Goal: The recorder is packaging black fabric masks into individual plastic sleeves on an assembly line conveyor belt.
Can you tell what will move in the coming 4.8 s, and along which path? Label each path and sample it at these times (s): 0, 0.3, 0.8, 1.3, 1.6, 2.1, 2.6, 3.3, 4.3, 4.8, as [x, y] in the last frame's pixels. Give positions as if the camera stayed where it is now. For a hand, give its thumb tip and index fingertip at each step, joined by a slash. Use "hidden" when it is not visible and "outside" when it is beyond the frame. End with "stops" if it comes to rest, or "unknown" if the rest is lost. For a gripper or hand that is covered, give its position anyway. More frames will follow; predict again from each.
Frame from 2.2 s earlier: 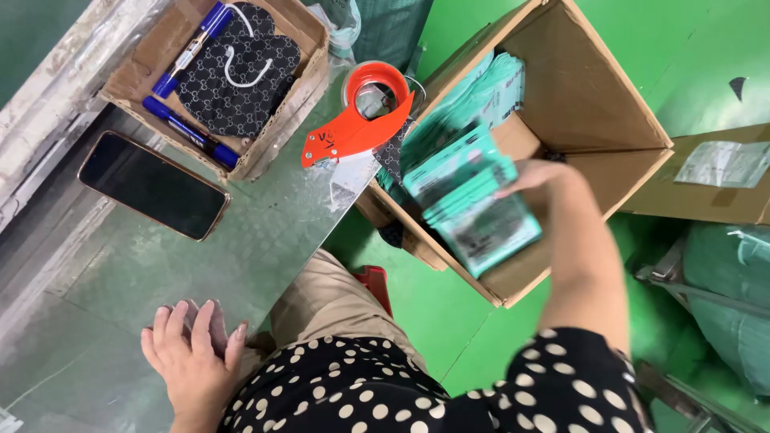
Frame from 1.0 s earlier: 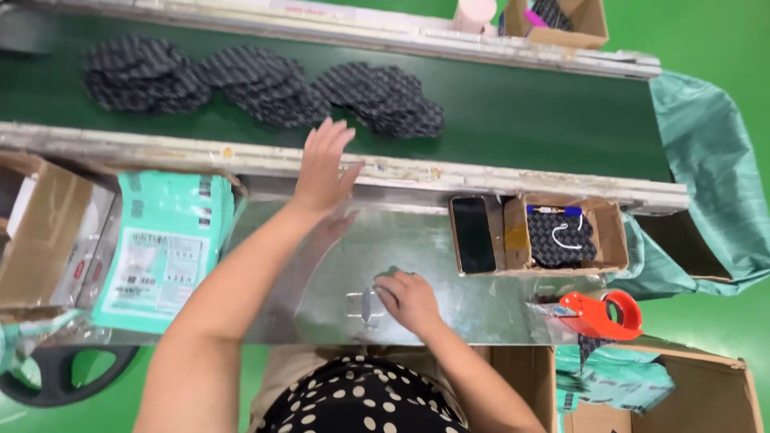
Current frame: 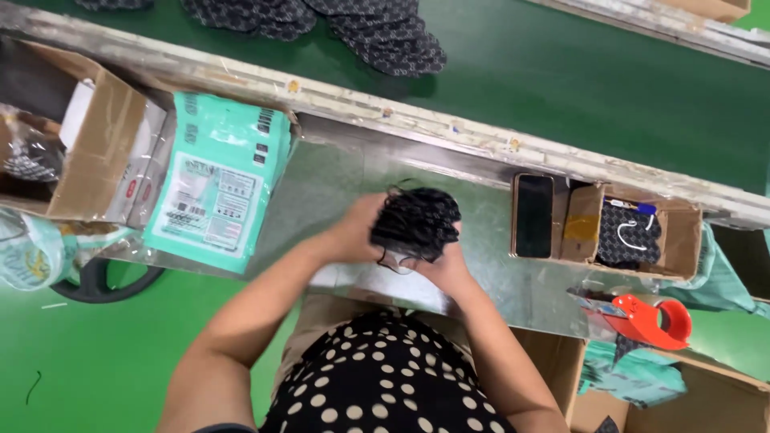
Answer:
stack of black patterned masks: [415, 223] [416, 230] [425, 225] [431, 216] [448, 177] [395, 218] [383, 245] [404, 214] [702, 59] [702, 59]
stack of black patterned masks: [385, 34] [385, 34] [385, 34] [385, 34] [385, 34] [385, 34] [385, 34] [385, 34] [401, 5] [438, 200]
teal plastic sleeve: [219, 180] [219, 180] [235, 166] [271, 185] [355, 154] [368, 228] [391, 241] [422, 200] [725, 48] [725, 48]
left hand: [397, 260]/[401, 197] [380, 220]/[389, 180] [260, 143]/[254, 131] [287, 171]/[285, 162] [362, 217]/[375, 210] [391, 185]/[388, 154] [423, 200]/[412, 195] [406, 188]/[398, 181] [411, 62]/outside [408, 220]/[420, 157]
right hand: [405, 260]/[419, 224] [420, 255]/[429, 227] [430, 245]/[424, 229] [412, 235]/[415, 198] [428, 195]/[430, 179] [395, 255]/[391, 235] [397, 250]/[393, 244] [427, 204]/[434, 189] [480, 210]/[477, 202] [427, 230]/[455, 185]

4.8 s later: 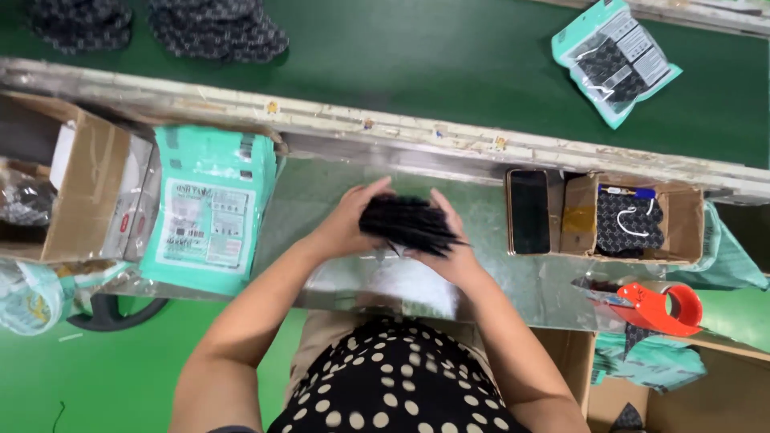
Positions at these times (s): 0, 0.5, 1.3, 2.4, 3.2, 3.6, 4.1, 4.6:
stack of black patterned masks: [409, 224] [399, 256] [401, 244] [422, 230] [366, 263] [367, 264] [372, 273] [380, 253]
teal plastic sleeve: [209, 209] [209, 209] [198, 214] [324, 221] [362, 272] [375, 253] [378, 266] [383, 245]
left hand: [386, 244]/[387, 181] [372, 245]/[383, 221] [223, 189]/[206, 181] [361, 261]/[376, 251] [381, 220]/[378, 221] [388, 228]/[378, 217] [394, 236]/[393, 227] [379, 216]/[377, 209]
right hand: [405, 252]/[428, 204] [400, 246]/[411, 220] [408, 246]/[414, 218] [406, 242]/[403, 233] [393, 270]/[391, 260] [406, 254]/[413, 234] [401, 238]/[401, 231] [412, 236]/[421, 232]

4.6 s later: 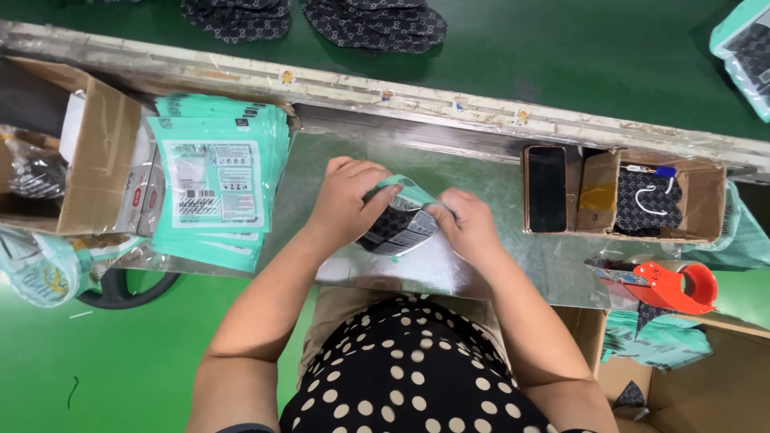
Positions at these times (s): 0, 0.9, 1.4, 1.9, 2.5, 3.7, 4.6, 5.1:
stack of black patterned masks: [395, 226] [764, 74] stops
stack of black patterned masks: [375, 22] [421, 92] [404, 209] [394, 209] [378, 248] [390, 231] [417, 193] [411, 204]
teal plastic sleeve: [398, 218] [752, 60] stops
teal plastic sleeve: [212, 177] [212, 177] [212, 177] [212, 177] [212, 177] [209, 192] [312, 186] [315, 211]
left hand: [394, 190]/[392, 184] [403, 123]/[419, 105] [397, 257]/[377, 174] [385, 249]/[363, 170] [343, 241]/[371, 214] [220, 149]/[198, 131] [352, 225]/[363, 212] [367, 240]/[385, 233]
right hand: [425, 214]/[434, 211] [452, 204]/[496, 169] [396, 240]/[396, 209] [392, 261]/[390, 229] [395, 238]/[407, 192] [407, 241]/[404, 226] [409, 213]/[413, 201] [391, 236]/[390, 225]

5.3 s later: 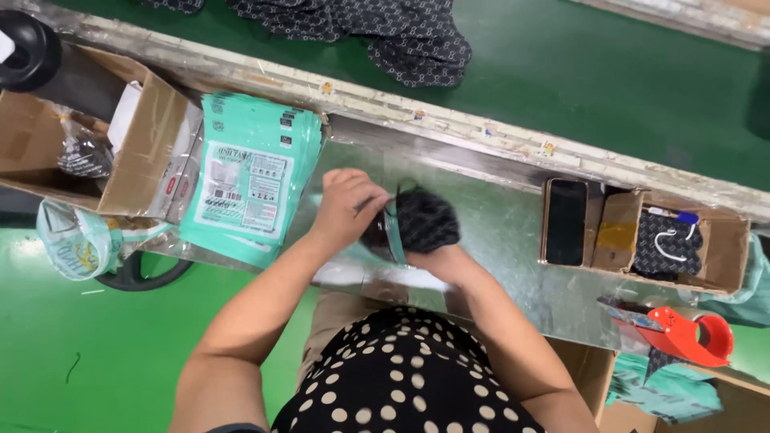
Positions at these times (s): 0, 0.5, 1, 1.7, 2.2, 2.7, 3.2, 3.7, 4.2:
stack of black patterned masks: [413, 224] [388, 242] [395, 258] [702, 101] stops
stack of black patterned masks: [415, 46] [415, 46] [415, 46] [398, 36] [464, 213] [425, 218] [424, 222] [412, 242] [435, 226]
teal plastic sleeve: [363, 229] [383, 241] [394, 258] outside stops
teal plastic sleeve: [247, 182] [247, 182] [247, 182] [247, 182] [247, 182] [247, 182] [247, 182] [247, 182] [234, 191]
left hand: [386, 200]/[383, 195] [417, 221]/[420, 213] [413, 229]/[412, 222] [425, 97]/[404, 20] [425, 236]/[451, 198] [402, 237]/[400, 172] [403, 255]/[402, 180] [372, 217]/[386, 196] [267, 160]/[252, 151]
right hand: [402, 248]/[400, 224] [395, 257]/[391, 242] [415, 235]/[414, 229] [501, 216]/[497, 204] [463, 218]/[476, 195] [419, 248]/[421, 229] [406, 242]/[443, 195] [423, 232]/[420, 211] [426, 233]/[428, 216]

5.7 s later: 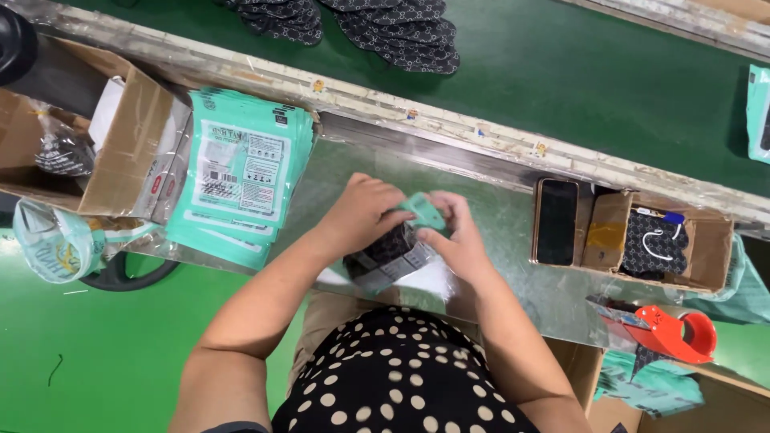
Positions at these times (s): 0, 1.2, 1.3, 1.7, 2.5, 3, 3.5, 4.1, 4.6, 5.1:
stack of black patterned masks: [383, 250] [397, 247] [400, 242] [585, 135] [733, 102] stops
stack of black patterned masks: [397, 34] [397, 34] [397, 34] [397, 34] [424, 219] [427, 239] [440, 231] [458, 208] [406, 217] [389, 247]
teal plastic sleeve: [392, 243] [407, 242] [410, 240] [570, 130] [742, 94] stops
teal plastic sleeve: [241, 164] [241, 164] [241, 164] [241, 164] [241, 164] [241, 164] [239, 172] [360, 187] [367, 239] [400, 234]
left hand: [409, 217]/[402, 207] [407, 213]/[403, 207] [409, 210]/[401, 205] [412, 78]/[391, 20] [395, 226]/[408, 179] [381, 229]/[405, 205] [270, 138]/[256, 130] [386, 243]/[396, 235] [395, 203]/[392, 202] [408, 215]/[399, 208]
right hand: [419, 230]/[431, 200] [421, 226]/[424, 220] [427, 222]/[440, 223] [521, 207]/[513, 192] [417, 241]/[454, 187] [449, 209]/[433, 199] [430, 230]/[430, 215] [434, 227]/[432, 217] [410, 249]/[409, 231] [419, 234]/[425, 215]

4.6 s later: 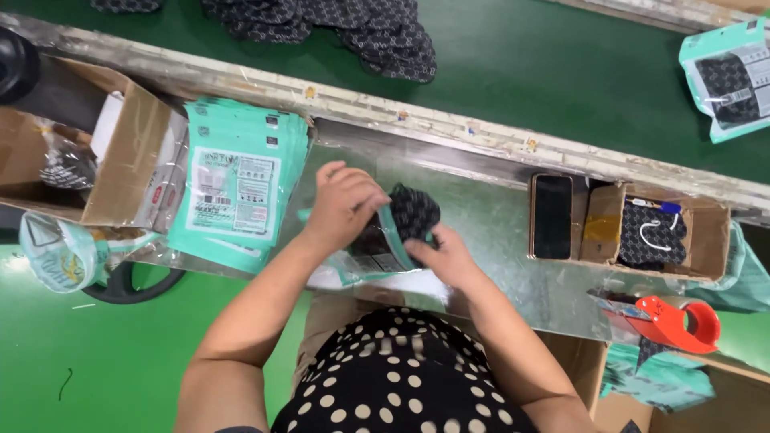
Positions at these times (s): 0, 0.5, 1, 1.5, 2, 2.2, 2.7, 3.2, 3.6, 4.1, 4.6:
stack of black patterned masks: [399, 221] [382, 251] [387, 255] [578, 62] stops
stack of black patterned masks: [387, 42] [387, 42] [387, 42] [357, 16] [434, 232] [419, 218] [415, 237] [415, 233] [440, 214] [393, 231] [381, 252]
teal plastic sleeve: [359, 244] [392, 238] [393, 249] [575, 51] stops
teal plastic sleeve: [236, 183] [236, 183] [236, 183] [236, 183] [236, 183] [236, 183] [236, 183] [233, 188] [344, 194] [348, 246] [377, 252]
left hand: [388, 208]/[385, 208] [402, 220]/[393, 213] [401, 220]/[396, 215] [398, 74]/[401, 29] [406, 244]/[394, 178] [409, 261]/[400, 182] [333, 206]/[343, 188] [265, 167]/[251, 164] [368, 248]/[379, 240] [375, 213]/[373, 213] [396, 219]/[390, 213]
right hand: [406, 253]/[405, 235] [414, 238]/[419, 219] [421, 236]/[426, 234] [456, 224]/[447, 214] [432, 235]/[439, 199] [407, 250]/[453, 181] [415, 253]/[407, 241] [424, 243]/[426, 225] [422, 223]/[426, 211] [400, 267]/[397, 256] [411, 254]/[413, 245]

